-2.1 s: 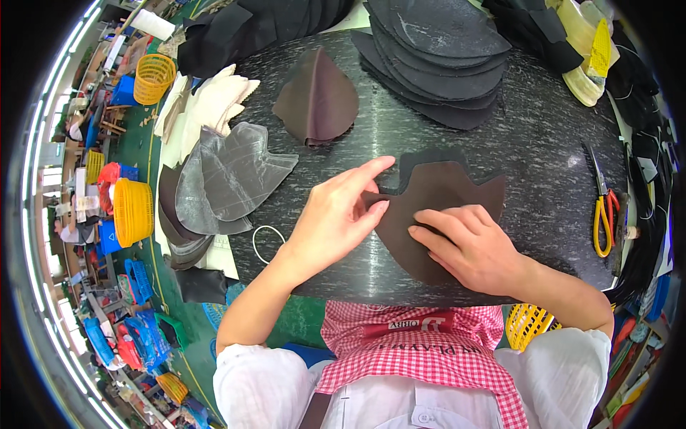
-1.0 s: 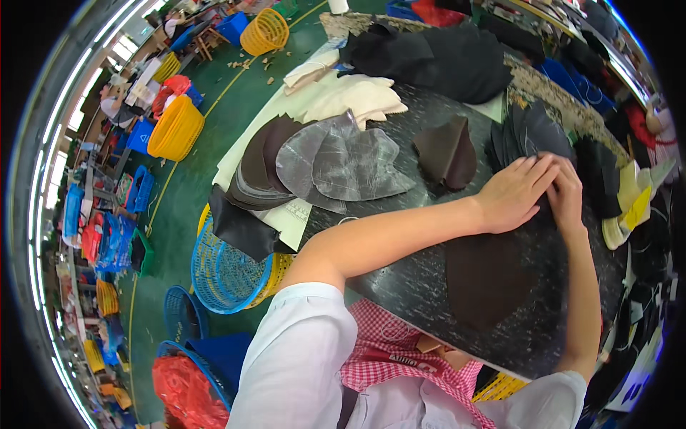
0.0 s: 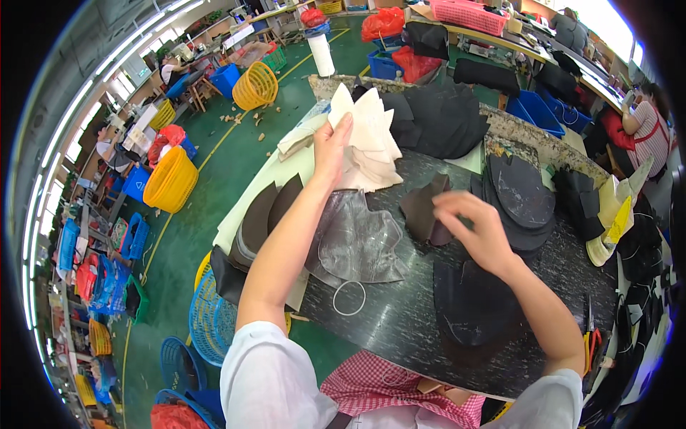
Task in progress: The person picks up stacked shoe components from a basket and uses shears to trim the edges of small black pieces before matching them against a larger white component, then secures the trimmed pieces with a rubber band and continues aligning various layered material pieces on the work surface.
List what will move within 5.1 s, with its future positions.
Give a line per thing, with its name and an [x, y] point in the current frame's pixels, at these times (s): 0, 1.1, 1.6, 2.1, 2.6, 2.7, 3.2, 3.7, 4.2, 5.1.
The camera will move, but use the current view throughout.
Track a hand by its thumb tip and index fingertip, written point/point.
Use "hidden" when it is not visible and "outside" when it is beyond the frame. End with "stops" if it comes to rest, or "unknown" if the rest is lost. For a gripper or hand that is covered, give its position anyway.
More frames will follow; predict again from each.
stack of white reinforcement pieces: [367, 137] [370, 155] stops
white serrated reinforcement piece: hidden [490, 301] [446, 342] [466, 342] [465, 324] [459, 325] [461, 333] [486, 349] stops
tan backing paper: hidden hidden [486, 350] [460, 391] [460, 391] [460, 391] hidden hidden hidden hidden
brown fabric shoe lining: [427, 210] [427, 210] [427, 210] [427, 210] [427, 210] [427, 210] [419, 183] [532, 323] [511, 330] [510, 326]
left hand: [350, 117]/[355, 115] [458, 338]/[454, 311] [426, 312]/[432, 328] [440, 342]/[446, 316] [443, 315]/[453, 295] [445, 314]/[456, 296] [401, 168]/[408, 162] [480, 337]/[501, 322] [488, 318]/[496, 314] [517, 327]/[528, 301]
right hand: [446, 219]/[445, 213] [472, 336]/[477, 342] [493, 366]/[498, 372] [493, 344]/[501, 352] [499, 328]/[511, 323] [468, 365]/[477, 328] [450, 384]/[459, 345] [494, 337]/[497, 334] [499, 343]/[497, 343] [511, 332]/[518, 342]

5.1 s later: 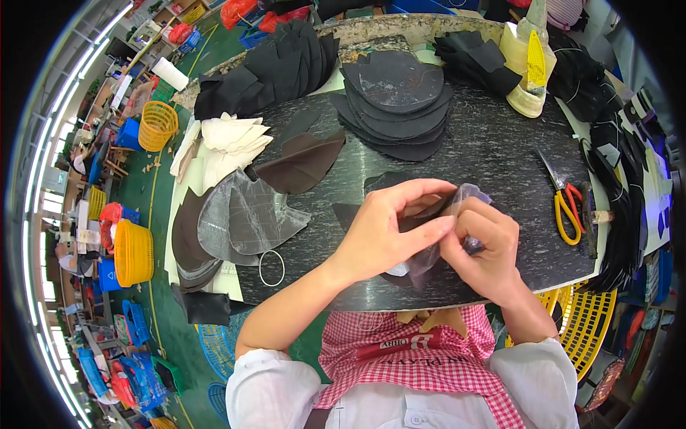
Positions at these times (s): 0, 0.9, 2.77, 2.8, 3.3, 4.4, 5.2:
black shoe upper piece: [394, 82] [394, 82] [394, 82] [394, 82] [394, 82] [394, 82] [406, 50]
brown fabric shoe lining: [434, 225] [344, 231] [409, 241] [409, 240] [405, 249] [419, 229] [419, 229]
clear plastic backing film: [439, 245] [494, 232] hidden hidden hidden hidden hidden
left hand: [443, 224]/[448, 189] [312, 195]/[322, 188] [375, 230]/[389, 186] [376, 230]/[392, 187] [358, 228]/[356, 186] [362, 278]/[361, 222] [421, 139]/[415, 102]
right hand: [443, 231]/[457, 239] [509, 259]/[510, 248] [446, 197]/[433, 172] [440, 198]/[427, 167] [402, 218]/[406, 204] [422, 335]/[391, 289] [458, 45]/[448, 43]

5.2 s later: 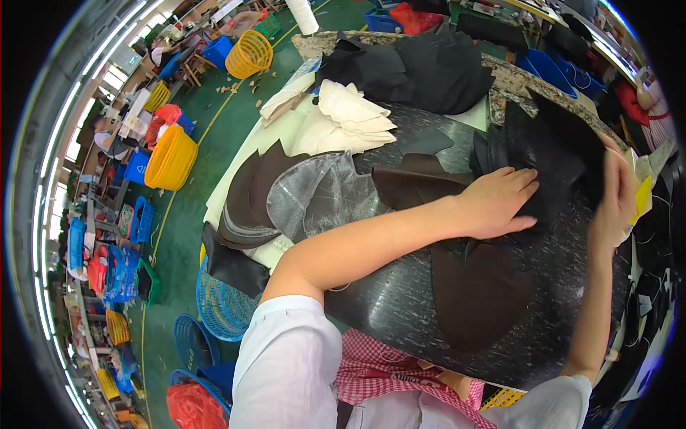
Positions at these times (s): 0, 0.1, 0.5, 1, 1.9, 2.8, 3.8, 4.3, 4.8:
black shoe upper piece: [563, 139] [545, 173] [480, 279] [507, 259] stops
white serrated reinforcement piece: hidden hidden hidden [468, 215] [437, 352] [476, 320] [478, 331] stops
brown fabric shoe lining: [416, 182] [416, 182] [416, 182] [416, 182] [416, 182] [416, 182] [443, 243] [509, 294] [510, 303]
left hand: [527, 220]/[539, 183] [519, 210]/[530, 189] [372, 112]/[371, 101] [450, 258]/[479, 234] [378, 326]/[399, 332] [449, 314]/[466, 296] [438, 286]/[454, 277] [477, 327]/[501, 312] [487, 305]/[497, 298]
right hand: [603, 165]/[595, 155] [564, 240]/[561, 229] [460, 338]/[467, 329] [483, 256]/[484, 256] [464, 389]/[471, 372] [488, 327]/[499, 325] [527, 287]/[533, 276] [493, 326]/[497, 322] [504, 337]/[500, 337]

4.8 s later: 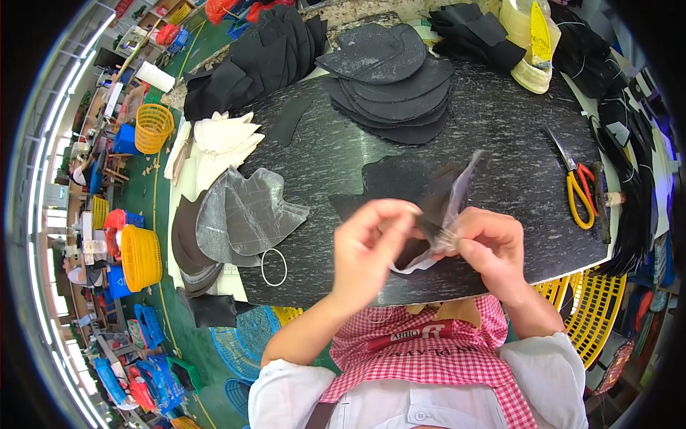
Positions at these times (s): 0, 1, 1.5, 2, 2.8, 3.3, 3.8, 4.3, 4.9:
brown fabric shoe lining: [442, 209] [459, 213] [443, 210] [428, 211] [403, 267] [422, 256] [413, 219] [401, 220] [401, 219]
clear plastic backing film: [459, 204] [468, 215] [450, 225] [458, 194] [470, 338] [465, 326] stops
left hand: [409, 225]/[415, 212] [429, 234]/[455, 186] [428, 203]/[439, 178] [432, 186]/[428, 185] [431, 320]/[442, 282] [381, 278]/[390, 240] [378, 219]/[381, 195] [354, 214]/[359, 183] [389, 249]/[386, 190]
right hand: [452, 247]/[447, 250] [449, 249]/[450, 255] [438, 259]/[442, 263] [436, 254]/[440, 232] [453, 293]/[416, 266] [460, 239]/[444, 219] [452, 193]/[450, 164] [414, 247]/[407, 228] [418, 246]/[390, 203]

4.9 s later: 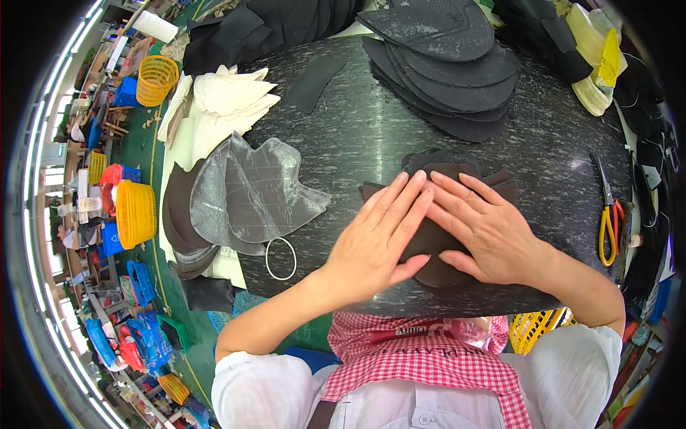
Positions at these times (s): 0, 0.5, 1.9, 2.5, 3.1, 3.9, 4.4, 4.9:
black shoe upper piece: [431, 29] [421, 20] [428, 205] stops
white serrated reinforcement piece: hidden hidden [185, 112] [353, 195] [380, 265] [446, 248] [431, 243] [426, 248]
tan backing paper: hidden hidden hidden hidden [461, 241] [447, 314] stops
bunch of brown fabric linings: [272, 191] [272, 191] [272, 191] [272, 191] [272, 191] [272, 191] [272, 191] [220, 169]
left hand: [415, 252]/[427, 190] [444, 174]/[448, 108] [183, 107]/[186, 94] [380, 270]/[353, 250] [312, 223]/[332, 248] [424, 247]/[425, 219] [317, 213]/[314, 193] [204, 186]/[212, 173]
right hand: [446, 253]/[425, 202] [448, 55]/[444, 48] [277, 117]/[273, 107] [369, 238]/[390, 244] [477, 288]/[502, 287] [479, 235]/[494, 235] [437, 274]/[429, 259] [437, 281]/[419, 258]

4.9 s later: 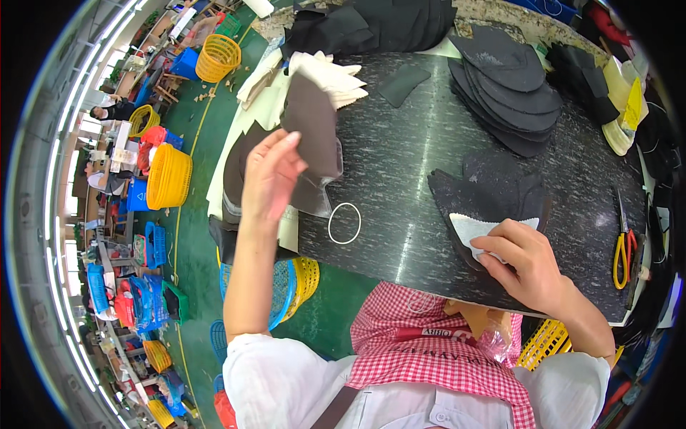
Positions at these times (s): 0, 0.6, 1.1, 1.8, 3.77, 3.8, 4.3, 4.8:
white serrated reinforcement piece: [482, 234] [489, 246] stops
bunch of brown fabric linings: [311, 129] [351, 134] [344, 127] [352, 138] stops
brown fabric shoe lining: hidden hidden hidden [512, 201] [504, 231] [509, 234] [538, 228] [537, 220]
clear plastic backing film: hidden hidden hidden hidden [507, 252] [513, 246] [553, 221] [563, 171]
left hand: [295, 137]/[304, 128] [301, 194]/[301, 175] [354, 165]/[351, 155] [483, 249]/[499, 224] [478, 215]/[484, 153] [488, 226]/[498, 161] [522, 241]/[530, 187] [536, 231]/[536, 222]
right hand: [484, 268]/[476, 241] [368, 177]/[361, 160] [392, 164]/[382, 147] [499, 241]/[504, 235] [558, 253]/[551, 263] [534, 260]/[536, 263] [526, 244]/[532, 260] [550, 216]/[556, 210]

